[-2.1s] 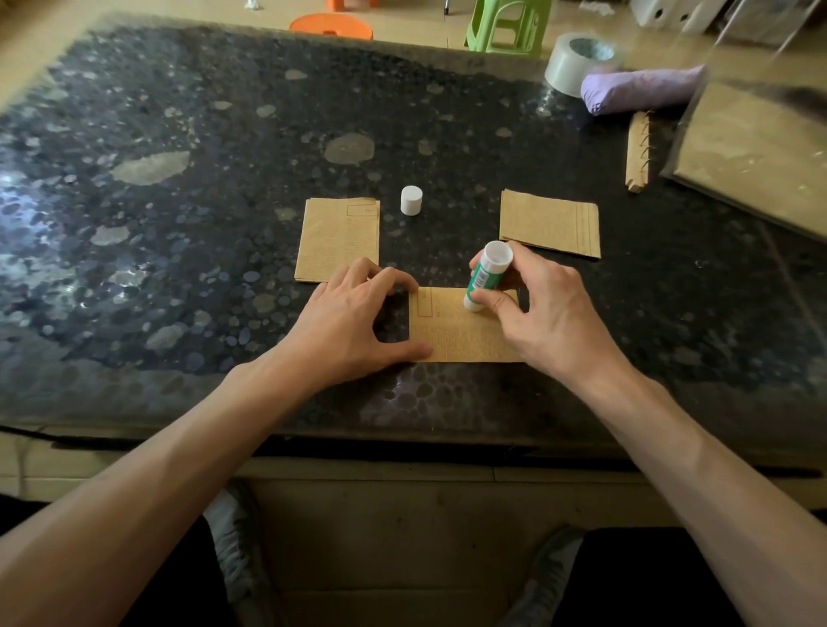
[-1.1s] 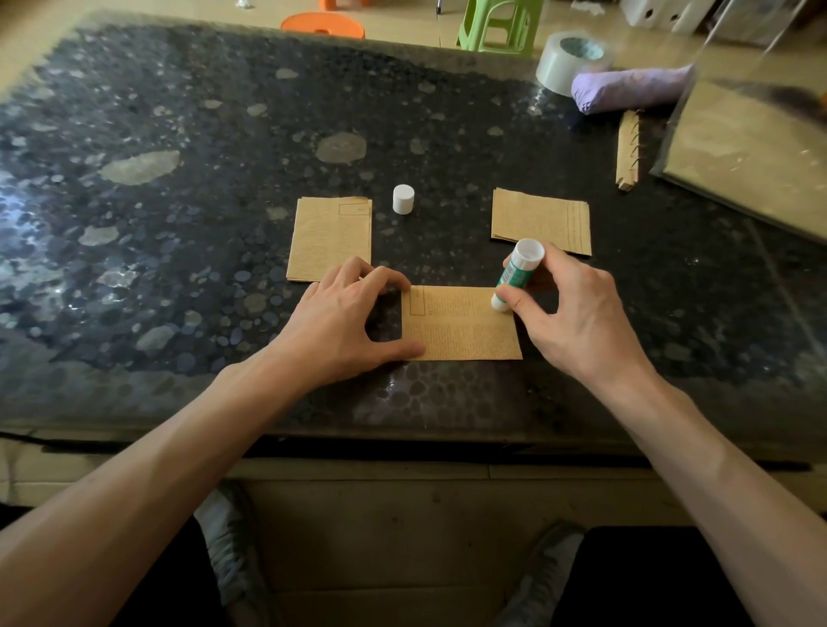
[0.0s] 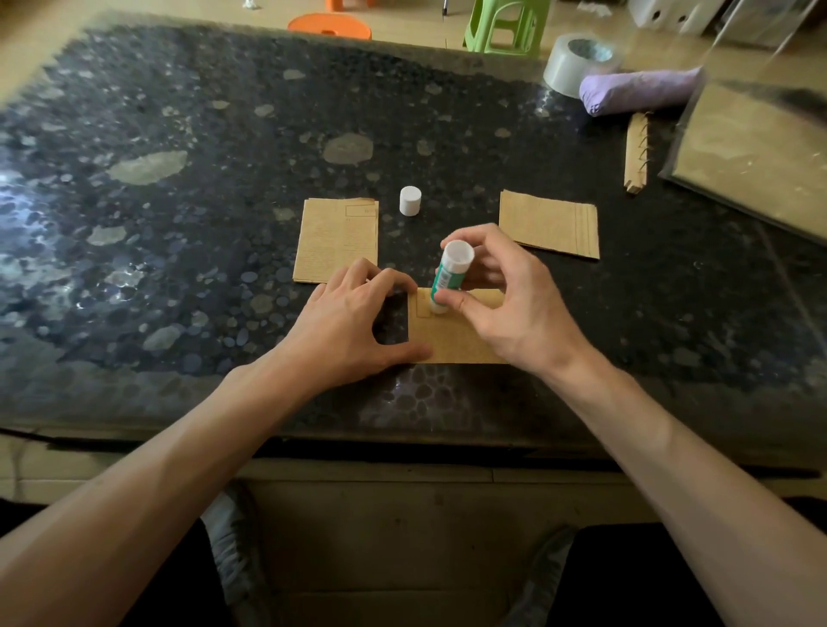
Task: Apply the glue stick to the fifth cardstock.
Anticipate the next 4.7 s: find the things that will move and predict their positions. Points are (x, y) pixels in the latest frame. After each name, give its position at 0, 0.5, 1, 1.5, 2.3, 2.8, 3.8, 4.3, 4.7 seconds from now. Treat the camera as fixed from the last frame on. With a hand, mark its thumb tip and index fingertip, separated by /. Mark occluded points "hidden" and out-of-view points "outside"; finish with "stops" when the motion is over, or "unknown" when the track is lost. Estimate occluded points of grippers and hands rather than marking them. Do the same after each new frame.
green and white glue stick: (450, 274) (448, 275) (448, 280) (455, 284) (475, 284) (487, 288) (524, 289) (549, 284) (465, 281)
right hand: (436, 294)/(444, 251) (429, 294)/(438, 254) (432, 298)/(447, 274) (442, 304)/(450, 276) (459, 303)/(476, 282) (474, 305)/(483, 283) (507, 306)/(524, 288) (531, 298)/(547, 278) (455, 298)/(460, 263)

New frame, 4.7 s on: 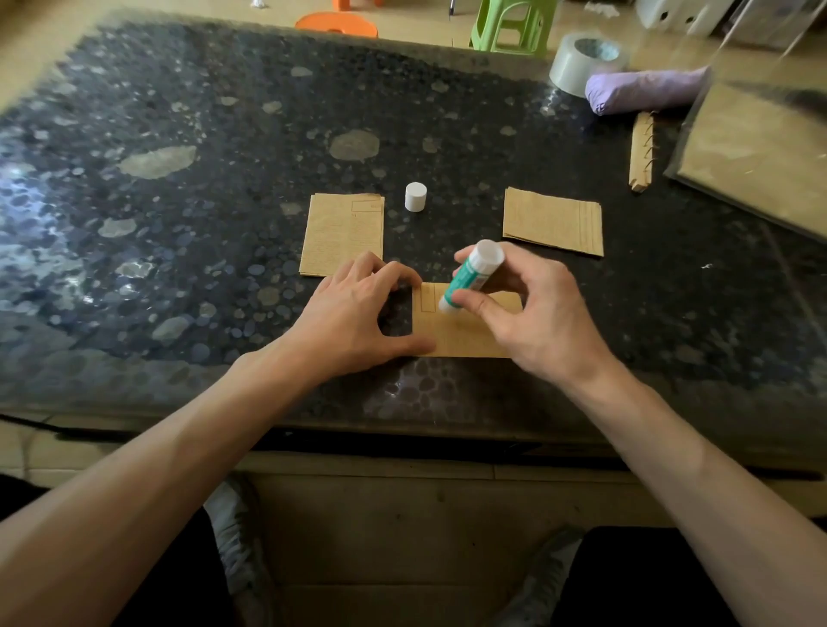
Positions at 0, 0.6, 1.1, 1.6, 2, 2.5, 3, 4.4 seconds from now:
green and white glue stick: (469, 275) (437, 272) (439, 258) (450, 251) (437, 277) (431, 281) (430, 277) (460, 227)
right hand: (458, 292)/(464, 257) (421, 289)/(441, 267) (424, 276)/(443, 257) (437, 265)/(445, 239) (426, 298)/(431, 257) (414, 301)/(423, 263) (419, 299)/(423, 263) (445, 244)/(457, 213)

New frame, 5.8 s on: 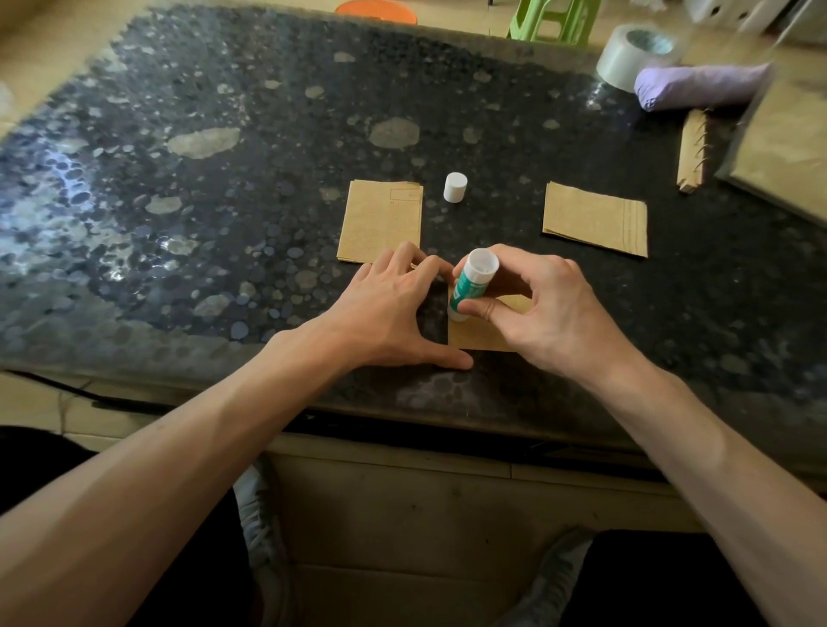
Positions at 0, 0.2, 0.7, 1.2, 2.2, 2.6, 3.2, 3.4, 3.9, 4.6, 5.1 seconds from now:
green and white glue stick: (470, 283) (472, 285) (472, 294) (471, 307) (499, 291) (491, 270) (474, 277) (473, 282) (473, 293) (473, 310) (479, 310)
right hand: (459, 303)/(460, 273) (459, 304)/(461, 273) (457, 314)/(462, 281) (461, 327)/(461, 295) (489, 307)/(488, 282) (474, 288)/(479, 258) (459, 294)/(465, 264) (462, 300)/(456, 267) (456, 320)/(461, 287) (463, 336)/(460, 307) (471, 326)/(466, 302)

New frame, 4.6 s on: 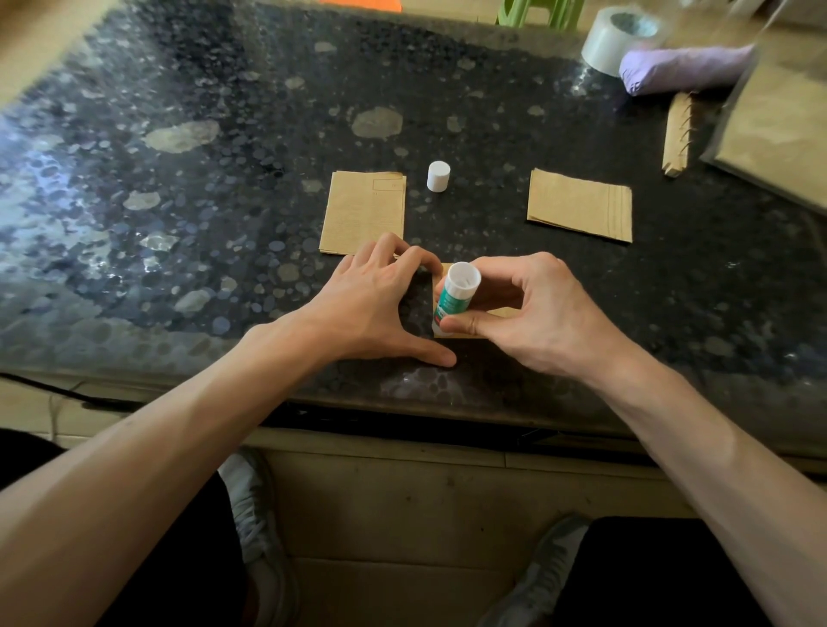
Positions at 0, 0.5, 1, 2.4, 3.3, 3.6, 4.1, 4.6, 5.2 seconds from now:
green and white glue stick: (455, 297) (461, 298) (488, 250) (473, 284) (499, 274) (486, 262) (484, 264) (477, 276) (483, 298)
left hand: (453, 361)/(439, 264) (454, 361)/(438, 265) (456, 359)/(440, 266) (446, 315)/(439, 261) (446, 314)/(439, 262) (449, 312)/(440, 262) (451, 318)/(440, 264) stops
right hand: (445, 324)/(442, 295) (453, 314)/(448, 290) (471, 267)/(477, 243) (458, 308)/(459, 273) (488, 298)/(483, 274) (471, 280)/(474, 248) (464, 280)/(474, 251) (471, 297)/(457, 262) (474, 322)/(465, 292)

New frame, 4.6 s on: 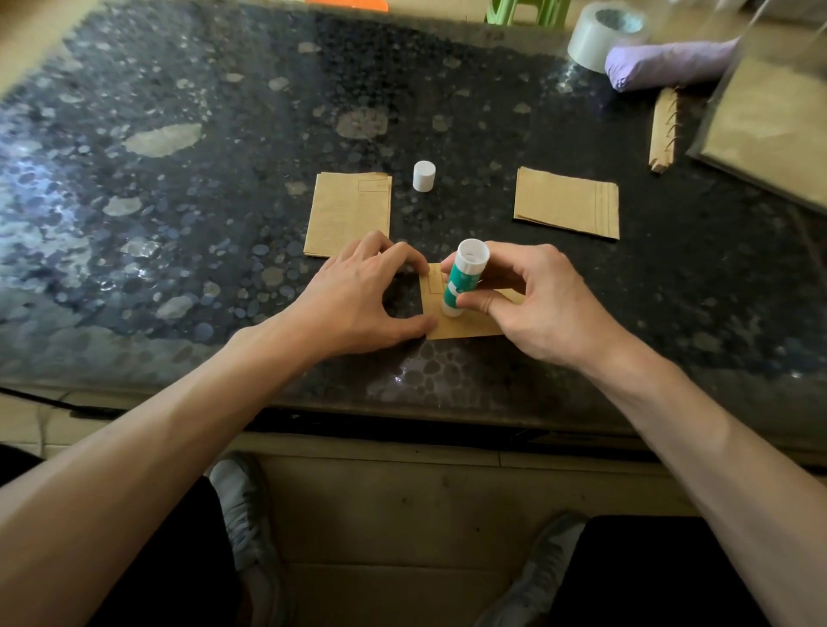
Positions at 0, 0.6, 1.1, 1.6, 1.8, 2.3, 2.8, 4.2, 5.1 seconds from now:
green and white glue stick: (463, 277) (468, 299) (489, 256) (475, 264) (476, 270) (473, 289) (474, 302) (482, 268) (484, 296)
right hand: (457, 297)/(442, 263) (460, 323)/(450, 293) (476, 274)/(477, 239) (453, 283)/(471, 252) (460, 290)/(467, 256) (462, 311)/(459, 275) (466, 327)/(458, 294) (472, 286)/(473, 253) (472, 324)/(473, 286)

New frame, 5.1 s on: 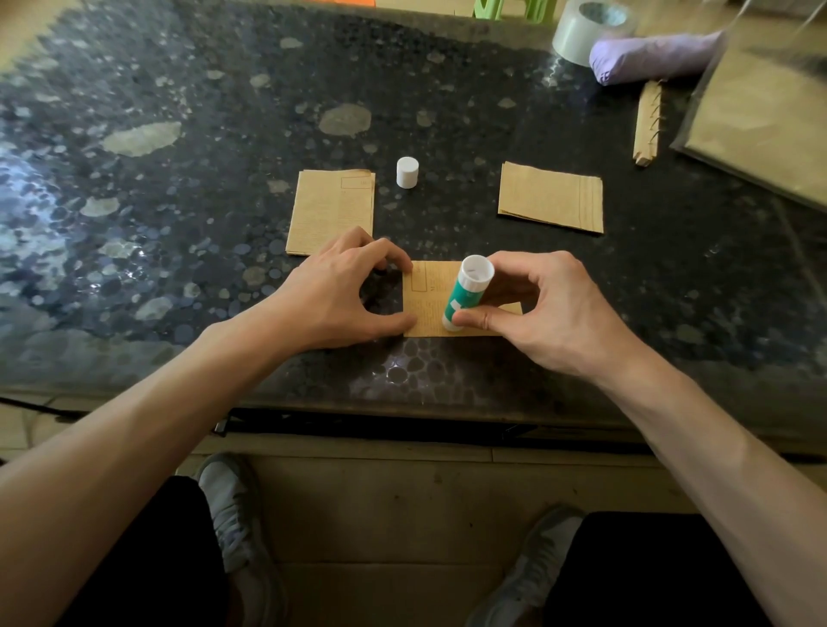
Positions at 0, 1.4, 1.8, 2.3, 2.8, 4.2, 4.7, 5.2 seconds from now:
green and white glue stick: (465, 292) (473, 260) (475, 272) (474, 287) (496, 269) (486, 268) (480, 291) (502, 260)
right hand: (454, 320)/(454, 282) (459, 279)/(465, 247) (461, 297)/(467, 258) (461, 314)/(465, 279) (486, 286)/(487, 262) (467, 292)/(483, 258) (470, 320)/(471, 285) (496, 278)/(493, 250)

